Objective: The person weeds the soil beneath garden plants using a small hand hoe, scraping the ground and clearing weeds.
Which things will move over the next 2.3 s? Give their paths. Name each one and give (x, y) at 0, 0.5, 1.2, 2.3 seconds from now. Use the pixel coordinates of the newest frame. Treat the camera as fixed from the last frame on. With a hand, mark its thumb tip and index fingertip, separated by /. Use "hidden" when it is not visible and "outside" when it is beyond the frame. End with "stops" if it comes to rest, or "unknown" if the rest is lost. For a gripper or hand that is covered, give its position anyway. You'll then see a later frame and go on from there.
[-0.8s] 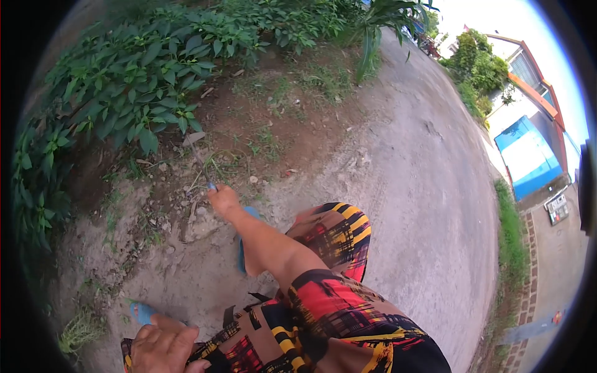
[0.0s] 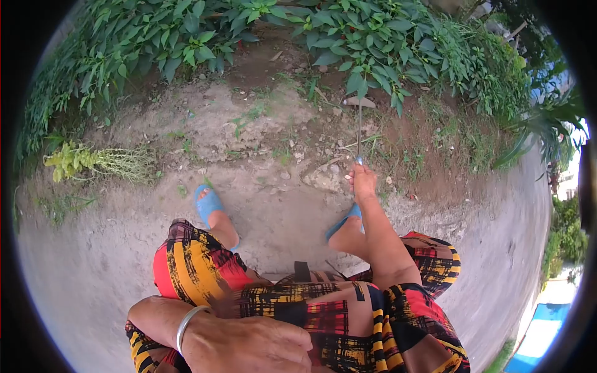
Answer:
small metal hand hoe: (359, 133) (327, 108) (318, 90) (315, 93)
left hand: outside outside (232, 358)/(246, 339) (230, 352)/(265, 325)
right hand: (354, 163)/(351, 167) (328, 135)/(327, 136) (318, 112)/(317, 114) (320, 114)/(317, 117)

